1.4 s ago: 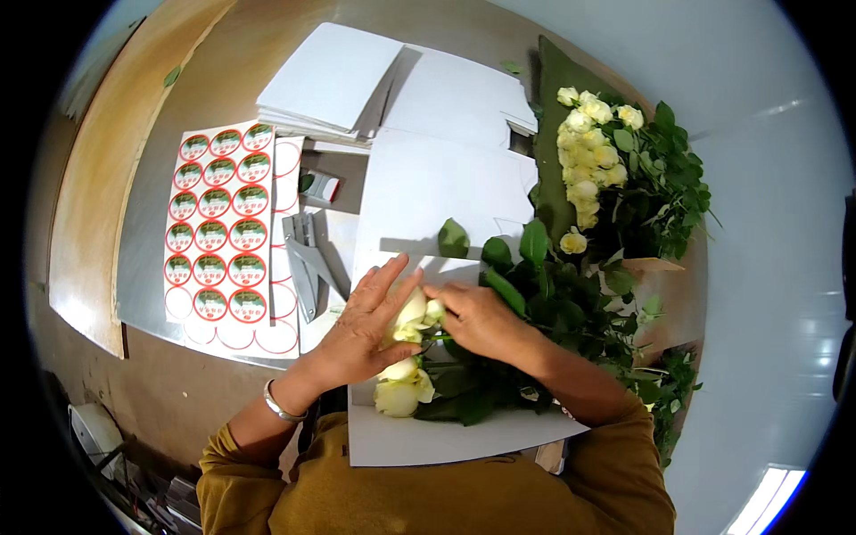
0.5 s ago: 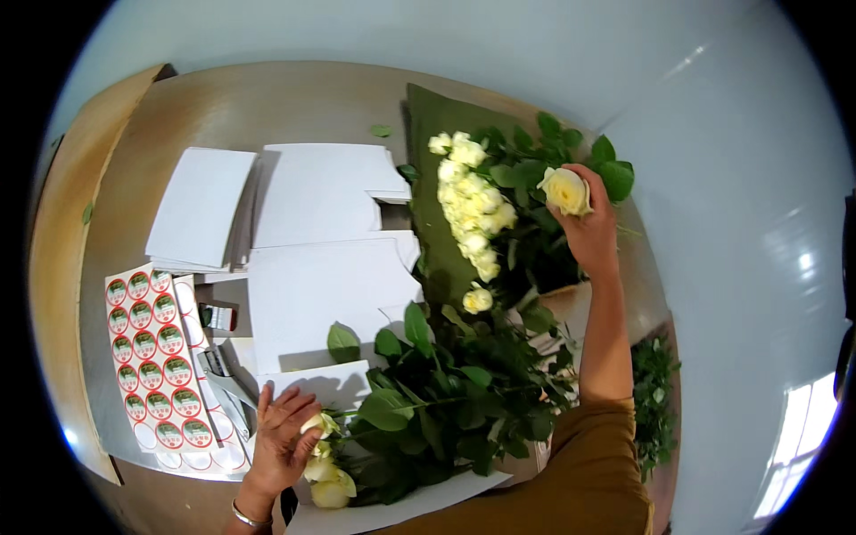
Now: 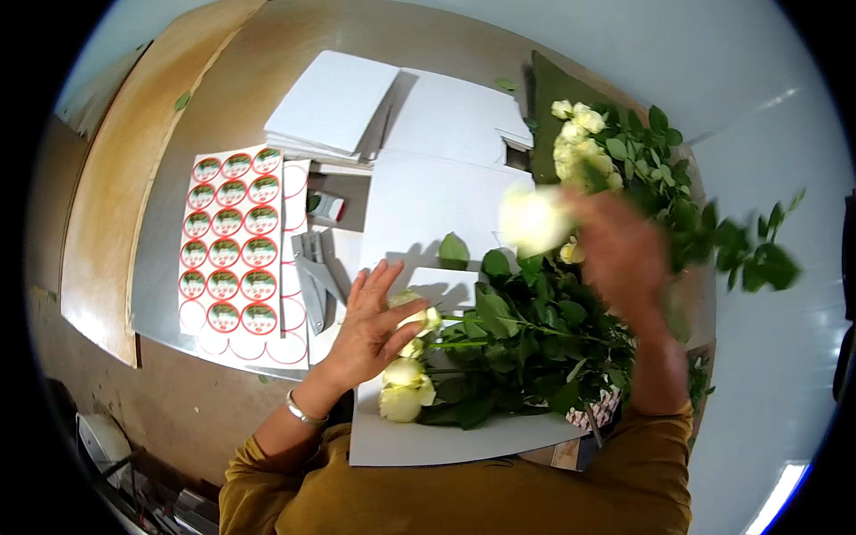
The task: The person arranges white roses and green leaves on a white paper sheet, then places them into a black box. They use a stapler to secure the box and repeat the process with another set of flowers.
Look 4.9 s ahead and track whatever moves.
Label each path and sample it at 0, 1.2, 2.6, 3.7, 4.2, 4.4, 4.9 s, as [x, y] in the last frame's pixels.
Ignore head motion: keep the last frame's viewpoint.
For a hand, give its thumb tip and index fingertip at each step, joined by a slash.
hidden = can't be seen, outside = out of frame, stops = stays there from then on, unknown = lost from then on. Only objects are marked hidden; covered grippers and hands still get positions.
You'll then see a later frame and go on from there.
black and white cardboard wrap with roses: [448, 334] [452, 296] [443, 354] [447, 360] [459, 347] [462, 356] [467, 368]
grey metal plier stapler: [314, 278] [314, 278] [314, 278] [314, 278] [314, 261] [333, 263] [291, 382]
white rose with leafy stem: [535, 221] [404, 264] hidden hidden hidden hidden hidden
left hand: [414, 331]/[425, 305] [421, 330]/[427, 274] [435, 324]/[435, 264] [435, 336]/[438, 266] [436, 340]/[452, 268] [445, 345]/[470, 266] [448, 352]/[473, 276]
right hand: [585, 224]/[564, 195] [459, 140]/[470, 144] [462, 359]/[469, 343] [455, 349]/[462, 332] [283, 325]/[295, 283] [325, 289]/[357, 266] [275, 403]/[280, 384]

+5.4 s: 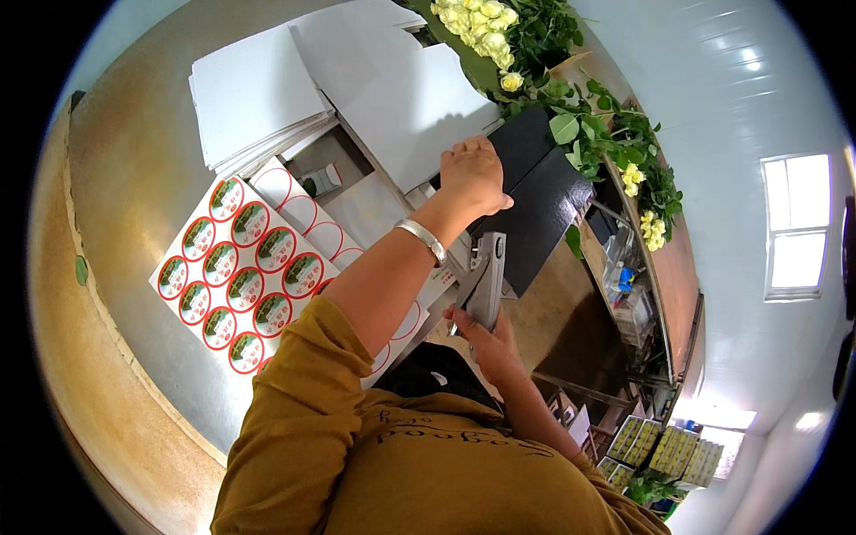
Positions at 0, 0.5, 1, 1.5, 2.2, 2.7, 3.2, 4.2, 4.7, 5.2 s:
black and white cardboard wrap with roses: [524, 203] [524, 200] [516, 189] [519, 191] [521, 188] [530, 177] [506, 193] [460, 194] [455, 197] [503, 194]
grey metal plier stapler: [484, 281] [479, 275] [580, 157] [566, 158] [566, 84] [436, 105] stops
left hand: [507, 205]/[477, 141] [500, 203]/[471, 141] [488, 207]/[460, 141] [494, 220]/[462, 149] [500, 216]/[461, 147] [537, 124]/[502, 107] [516, 132]/[492, 150] [511, 126]/[484, 133] [511, 128]/[485, 136] [528, 124]/[500, 133]
right hand: [456, 311]/[461, 303] [458, 318]/[468, 300] [597, 185]/[582, 156] [581, 173]/[564, 159] [583, 107]/[562, 82] [463, 101]/[442, 88] [529, 149]/[508, 156] [492, 123]/[474, 119] [481, 128]/[477, 129] [516, 129]/[505, 131]

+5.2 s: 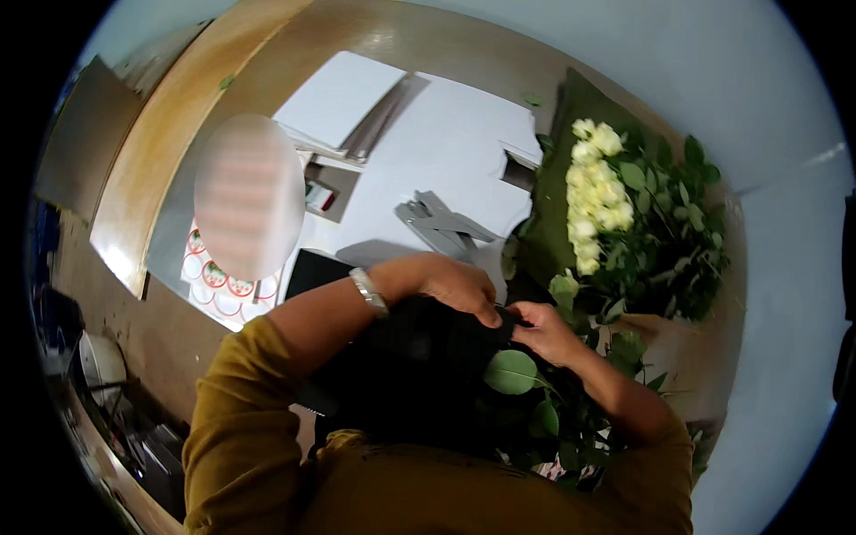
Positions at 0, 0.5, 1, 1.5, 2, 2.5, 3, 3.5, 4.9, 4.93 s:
black and white cardboard wrap with roses: [408, 354] [396, 354] [401, 354] [399, 349] [394, 353] [394, 353] [392, 352] [391, 355] [321, 411] [308, 410]
grey metal plier stapler: [441, 225] [441, 225] [441, 225] [510, 233] [543, 340] [538, 340] [531, 337] [569, 342] [489, 467] [492, 462]
left hand: [497, 329]/[480, 316] [491, 333]/[480, 317] [491, 329]/[479, 322] [492, 324]/[479, 322] [491, 323]/[477, 317] [493, 324]/[480, 318] [487, 320]/[475, 315] [481, 317]/[466, 315] [475, 430]/[468, 404] [473, 434]/[475, 405]
right hand: [499, 329]/[495, 321] [492, 338]/[495, 332] [502, 289]/[497, 287] [515, 255]/[493, 244] [571, 370]/[551, 323] [561, 359]/[566, 332] [545, 354]/[567, 333] [571, 372]/[580, 360] [440, 490]/[442, 464] [446, 487]/[445, 461]

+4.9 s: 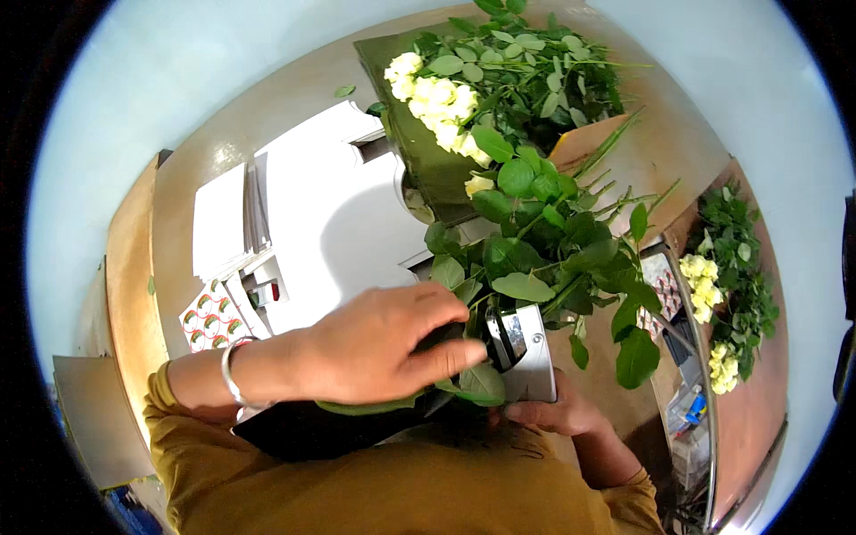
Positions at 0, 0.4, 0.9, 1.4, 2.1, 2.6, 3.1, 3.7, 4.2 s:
black and white cardboard wrap with roses: [328, 421] [309, 367] [315, 389] [304, 382] [303, 381] [294, 365] [303, 380] [320, 386] [268, 475]
grey metal plier stapler: [526, 358] [502, 319] [512, 302] [502, 274] [475, 283] [462, 260] [533, 251] [454, 284] [207, 458]
left hand: [464, 345]/[452, 323] [426, 335]/[406, 284] [434, 343]/[425, 331] [417, 320]/[414, 316] [418, 316]/[411, 315] [407, 306]/[403, 291] [419, 325]/[404, 294] [286, 386]/[296, 373] [314, 446]/[315, 416]
right hand: [510, 411]/[497, 390] [505, 363]/[481, 357] [521, 349]/[502, 338] [561, 260]/[515, 222] [524, 233]/[485, 217] [511, 211]/[501, 209] [536, 306]/[504, 258] [467, 298]/[433, 265] [249, 499]/[274, 361]

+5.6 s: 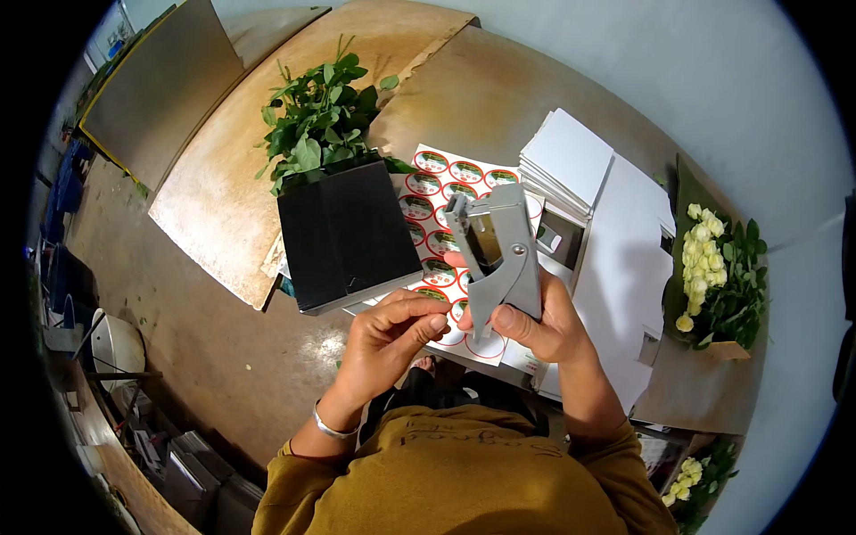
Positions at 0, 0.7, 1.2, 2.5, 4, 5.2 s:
black and white cardboard wrap with roses: [348, 234] [348, 234] [348, 234] [350, 235] [327, 236] [327, 236]
grey metal plier stapler: [500, 257] [463, 268] [453, 273] [506, 271] stops
white die-cut cardboard sheet: hidden hidden hidden hidden [596, 309] [573, 330]
left hand: [442, 324]/[449, 312] [450, 328]/[451, 322] [443, 326]/[439, 323] [298, 271]/[307, 270] [563, 338]/[565, 298] [571, 368]/[583, 331]
right hand: [491, 316]/[468, 264] [468, 324]/[457, 270] [458, 324]/[454, 273] [424, 256]/[440, 238] [659, 374]/[655, 365] [571, 415]/[555, 414]

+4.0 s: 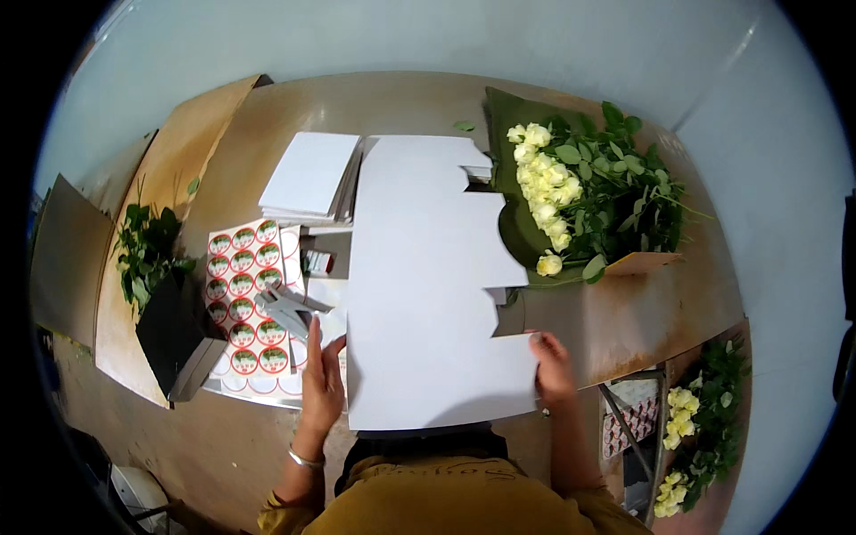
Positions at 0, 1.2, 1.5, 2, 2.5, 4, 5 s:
white die-cut cardboard sheet: [425, 301] [423, 330] [432, 332] stops
white rose with leafy stem: [538, 136] [538, 136] [538, 136] [532, 138] [595, 234] [382, 410] [381, 411]
white rose with leafy stem: hidden hidden hidden hidden hidden [579, 194] [574, 268]
left hand: [341, 358]/[319, 320] [369, 384]/[367, 342] [409, 386]/[406, 319] [403, 395]/[400, 326] [398, 386]/[400, 321] [392, 417]/[388, 411] [392, 416]/[388, 410]
right hand: [527, 343]/[525, 333] [419, 427]/[407, 429] [452, 386]/[442, 385] [539, 180]/[550, 158] [609, 262]/[623, 223] [565, 226]/[556, 204] [576, 279]/[574, 252]

